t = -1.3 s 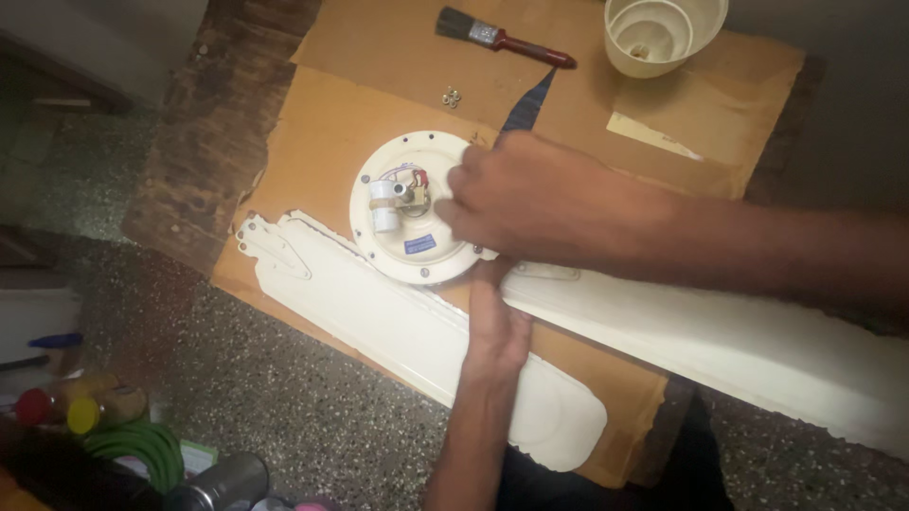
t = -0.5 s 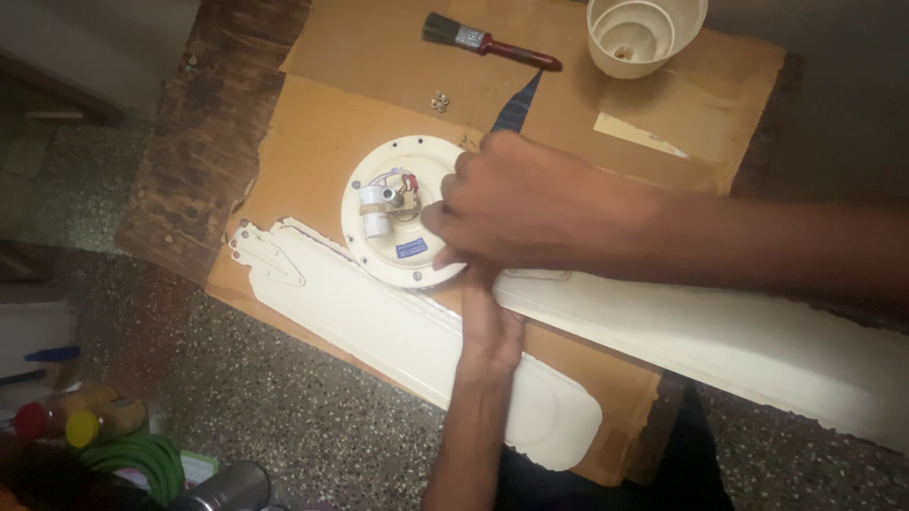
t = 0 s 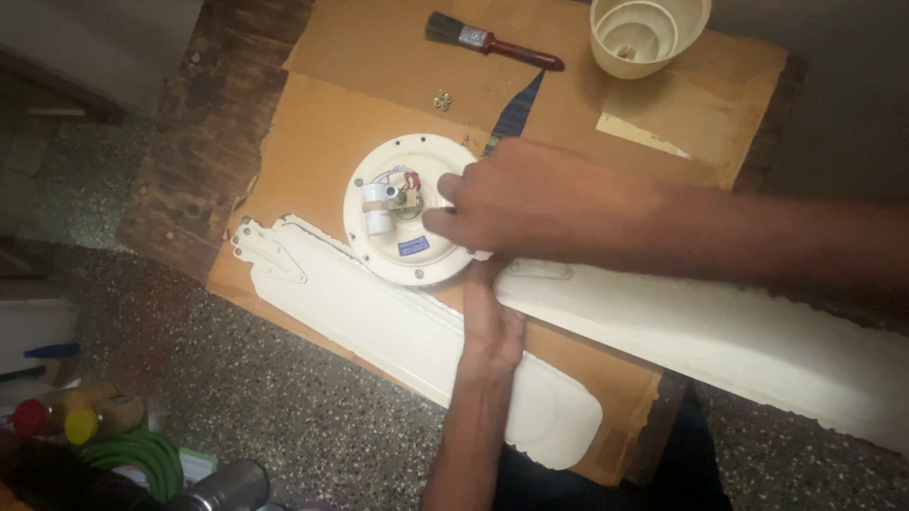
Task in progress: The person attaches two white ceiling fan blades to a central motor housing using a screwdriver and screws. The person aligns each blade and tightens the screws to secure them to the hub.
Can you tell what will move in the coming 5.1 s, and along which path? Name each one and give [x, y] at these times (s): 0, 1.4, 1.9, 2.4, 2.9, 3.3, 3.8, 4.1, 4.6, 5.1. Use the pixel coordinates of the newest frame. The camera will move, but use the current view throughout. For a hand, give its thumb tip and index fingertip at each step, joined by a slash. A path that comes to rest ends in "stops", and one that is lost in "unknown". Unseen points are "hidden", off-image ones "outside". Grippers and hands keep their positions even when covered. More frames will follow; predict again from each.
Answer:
right hand: [491, 241]/[460, 209] [481, 225]/[442, 194] [475, 221]/[452, 197] [480, 239]/[450, 207] [492, 243]/[455, 228] [479, 224]/[464, 194] [486, 244]/[456, 219] [480, 251]/[446, 198] [482, 231]/[449, 205] [501, 227]/[451, 212]

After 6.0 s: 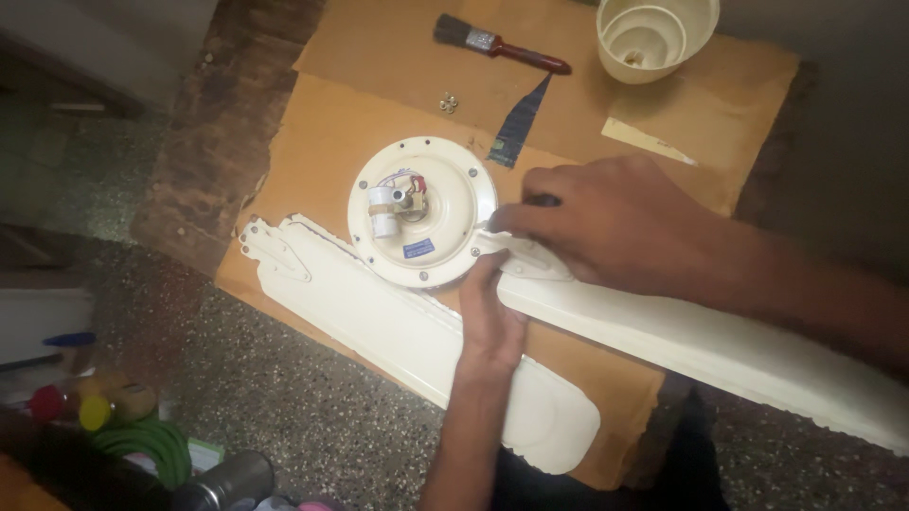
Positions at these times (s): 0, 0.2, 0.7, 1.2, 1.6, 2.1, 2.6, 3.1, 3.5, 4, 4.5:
black-handled screwdriver: [541, 203] [531, 220] [610, 233] [607, 220] [598, 244] [600, 232] [598, 230] [587, 267] [549, 319] [438, 287] [435, 271]
left hand: [499, 251]/[512, 233] [501, 256]/[516, 232] [488, 255]/[522, 238] [305, 380]/[382, 283] [311, 405]/[379, 276] [414, 327]/[451, 269] [431, 338]/[455, 307] [482, 340]/[469, 296] [525, 332]/[530, 290] [443, 299]/[432, 271] [464, 266]/[444, 247]
right hand: [541, 246]/[499, 220] [572, 234]/[548, 218] [647, 266]/[616, 254] [642, 250]/[614, 241] [628, 269]/[605, 259] [630, 257]/[606, 252] [627, 255]/[603, 248] [605, 282]/[609, 258] [544, 334]/[552, 302] [527, 352]/[536, 243] [516, 328]/[513, 241]

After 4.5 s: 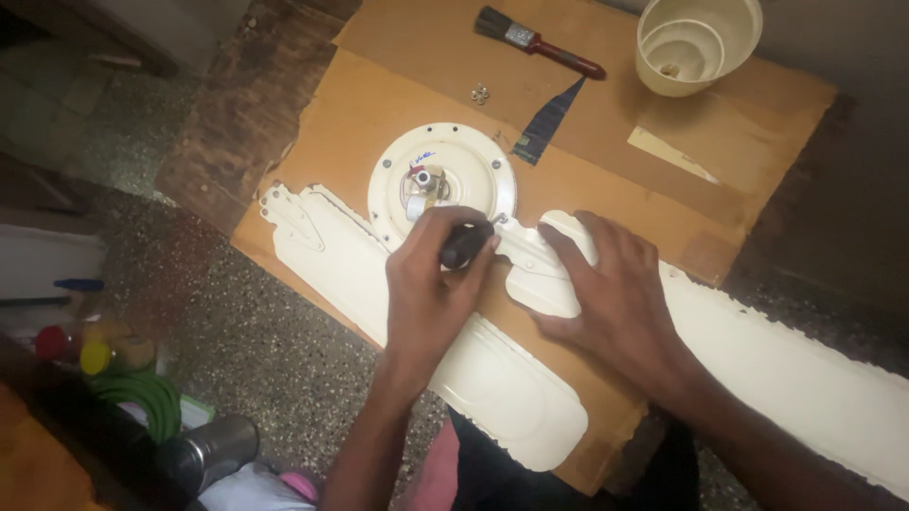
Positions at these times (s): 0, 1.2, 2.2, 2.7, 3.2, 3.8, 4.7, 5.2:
black-handled screwdriver: [466, 243] hidden [498, 211] [506, 201] [514, 191] [518, 192] [509, 201] hidden
left hand: [495, 241]/[478, 220] [496, 250]/[515, 221] [494, 242]/[510, 209] [518, 249]/[544, 235] [515, 256]/[515, 211] [516, 252]/[533, 235] [512, 261]/[533, 236] [482, 240]/[508, 238]
right hand: [538, 313]/[545, 225] [546, 328]/[550, 235] [546, 331]/[550, 241] stops

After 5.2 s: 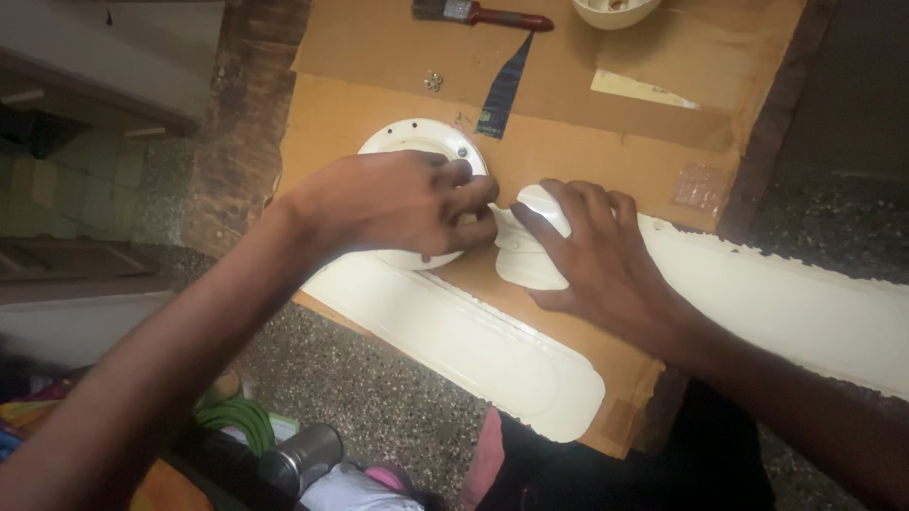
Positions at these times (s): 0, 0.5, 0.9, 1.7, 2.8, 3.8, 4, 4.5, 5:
left hand: [443, 218]/[467, 211] [478, 229]/[459, 173] [475, 224]/[486, 204] [452, 177]/[441, 167] [469, 185]/[444, 185] [472, 219]/[480, 207] [472, 217]/[477, 205] [454, 222]/[465, 210] [474, 214]/[466, 194]

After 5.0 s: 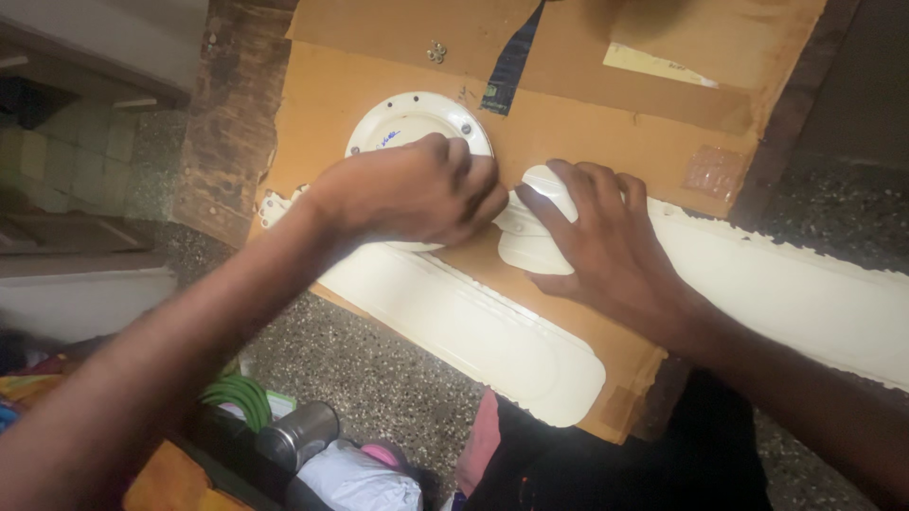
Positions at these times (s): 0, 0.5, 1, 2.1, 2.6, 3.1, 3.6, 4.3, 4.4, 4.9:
left hand: [470, 194]/[462, 173] [485, 206]/[460, 161] [477, 192]/[495, 167] [507, 158]/[469, 159] [482, 171]/[469, 161] [499, 208]/[497, 185] [503, 203]/[502, 171] [487, 203]/[498, 155] [482, 204]/[498, 173] [508, 181]/[479, 147]

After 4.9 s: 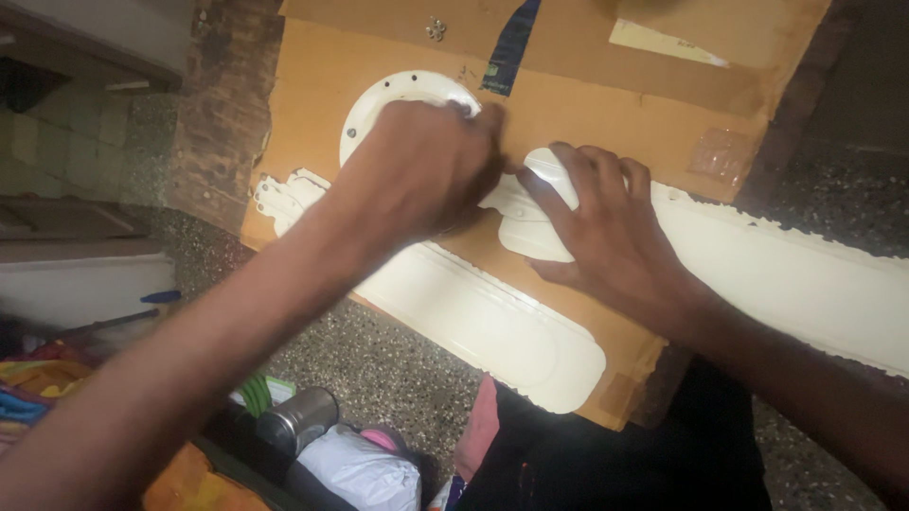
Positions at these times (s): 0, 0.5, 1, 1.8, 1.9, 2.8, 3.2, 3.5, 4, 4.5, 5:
left hand: [504, 166]/[475, 131] [507, 153]/[467, 136] [484, 186]/[475, 158] [488, 137]/[469, 120] [497, 135]/[468, 122] [483, 203]/[495, 153] [461, 142]/[441, 136] [478, 197]/[484, 151] [473, 171]/[470, 132] [476, 182]/[477, 150] [488, 199]/[483, 182]

